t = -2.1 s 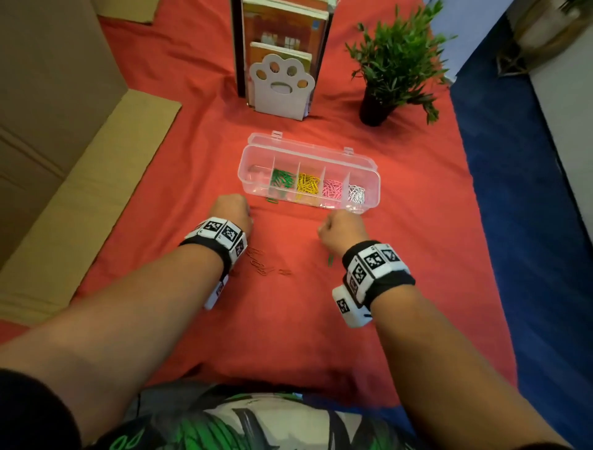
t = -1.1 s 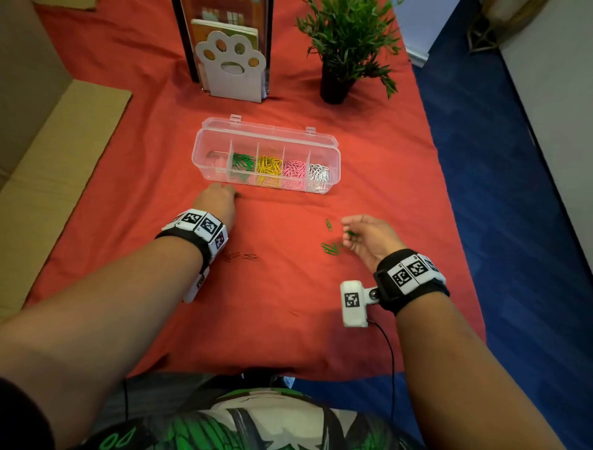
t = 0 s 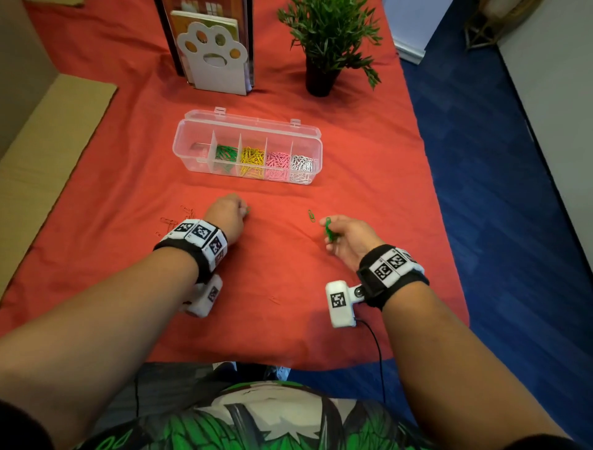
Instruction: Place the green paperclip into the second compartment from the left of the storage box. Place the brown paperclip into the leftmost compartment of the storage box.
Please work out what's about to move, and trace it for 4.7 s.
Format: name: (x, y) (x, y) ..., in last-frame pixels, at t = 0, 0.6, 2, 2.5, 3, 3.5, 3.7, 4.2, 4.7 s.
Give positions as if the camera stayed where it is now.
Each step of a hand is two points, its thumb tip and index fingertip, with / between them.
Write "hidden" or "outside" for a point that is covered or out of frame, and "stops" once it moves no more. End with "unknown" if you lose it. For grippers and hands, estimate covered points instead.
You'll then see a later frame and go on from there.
bunch of green paperclips: (330, 231) hidden (239, 153) hidden hidden hidden hidden hidden hidden
left hand: (238, 209)/(241, 209) (315, 208)/(316, 205) (196, 143)/(197, 134) (154, 214)/(157, 200) (194, 236)/(192, 219) (197, 220)/(200, 213) (177, 220)/(187, 214) (181, 217)/(184, 205) (182, 219)/(176, 215)
right hand: (329, 230)/(322, 224) (342, 236)/(336, 235) (259, 156)/(241, 149) (224, 157)/(212, 152) (235, 243)/(231, 235) (251, 239)/(238, 231) (236, 230)/(224, 229) (218, 235)/(219, 226) (226, 234)/(232, 226)

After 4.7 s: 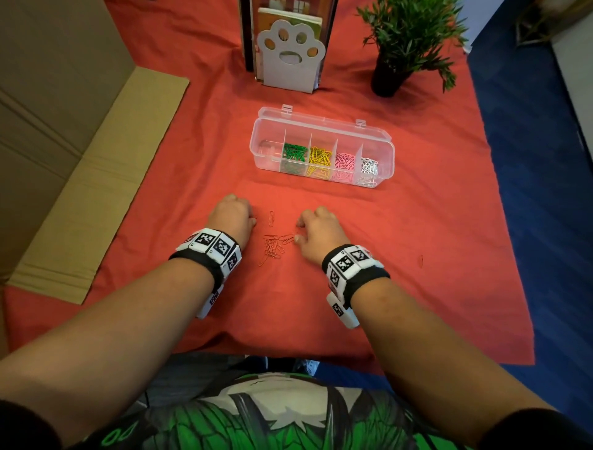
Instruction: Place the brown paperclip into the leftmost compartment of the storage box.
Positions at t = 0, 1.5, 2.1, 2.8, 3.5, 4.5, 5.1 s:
bunch of brown paperclips: (274, 245) (274, 245) (274, 245) (274, 245) (274, 245) (274, 245) (277, 233)
bunch of brown paperclips: hidden hidden hidden (313, 246) (313, 246) (313, 246) (338, 240)
left hand: (255, 216)/(247, 211) (241, 242)/(236, 242) (260, 230)/(262, 236) (274, 232)/(273, 242) (274, 231)/(271, 229) (273, 257)/(254, 249) (276, 220)/(283, 221)
right hand: (296, 234)/(300, 226) (312, 217)/(307, 221) (313, 245)/(316, 235) (336, 215)/(334, 226) (316, 246)/(315, 240) (330, 250)/(332, 233) (340, 238)/(346, 227)

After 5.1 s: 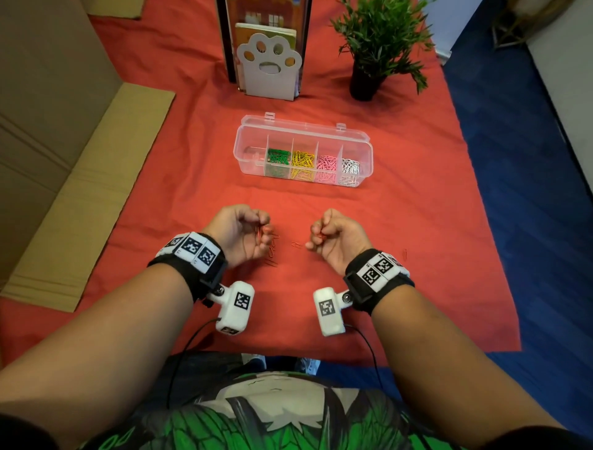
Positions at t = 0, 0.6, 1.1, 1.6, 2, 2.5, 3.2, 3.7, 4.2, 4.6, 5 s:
bunch of brown paperclips: (260, 233) (258, 212) (257, 196) (253, 155) stops
bunch of brown paperclips: (320, 237) (317, 225) (315, 215) hidden hidden hidden hidden hidden hidden hidden hidden
left hand: (259, 220)/(265, 220) (260, 220)/(252, 228) (255, 186)/(268, 187) (244, 134)/(242, 128) (225, 189)/(233, 182) (261, 225)/(258, 223) (273, 242)/(270, 238) (267, 228)/(272, 224) (255, 230)/(263, 230) (264, 241)/(257, 242) (264, 248)/(261, 248)
right hand: (322, 235)/(327, 223) (306, 245)/(303, 236) (310, 203)/(308, 207) (315, 197)/(301, 190) (264, 134)/(244, 126) (312, 191)/(299, 194) (328, 229)/(321, 222) (400, 250)/(407, 239) (402, 246)/(394, 244) (393, 254)/(399, 249) (387, 251)/(390, 240)

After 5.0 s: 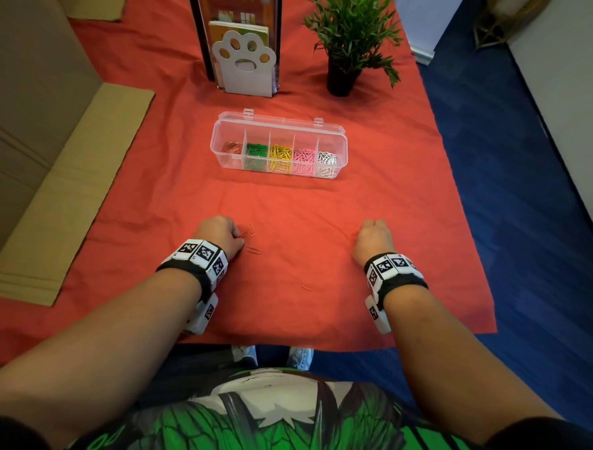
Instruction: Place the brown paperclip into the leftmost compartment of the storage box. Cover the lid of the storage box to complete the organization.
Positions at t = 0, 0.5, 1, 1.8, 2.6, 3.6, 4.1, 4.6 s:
clear plastic storage box with hinged lid: (279, 148) (279, 148) (279, 148) (279, 148) (279, 148) (266, 160) (271, 157) (265, 165)
small bunch of brown paperclips: (250, 241) (250, 241) (253, 245) (201, 221) hidden hidden hidden hidden
left hand: (242, 238)/(239, 239) (235, 221)/(234, 222) (250, 236)/(250, 237) (203, 215)/(207, 214) (208, 126)/(215, 119) (200, 174)/(201, 155) (203, 167)/(208, 155) (209, 155)/(204, 156)
right hand: (364, 239)/(367, 229) (330, 229)/(323, 230) (282, 214)/(281, 209) (254, 227)/(257, 222) (293, 180)/(279, 172) (329, 135)/(332, 129) (338, 126)/(325, 133) (310, 179)/(313, 146)

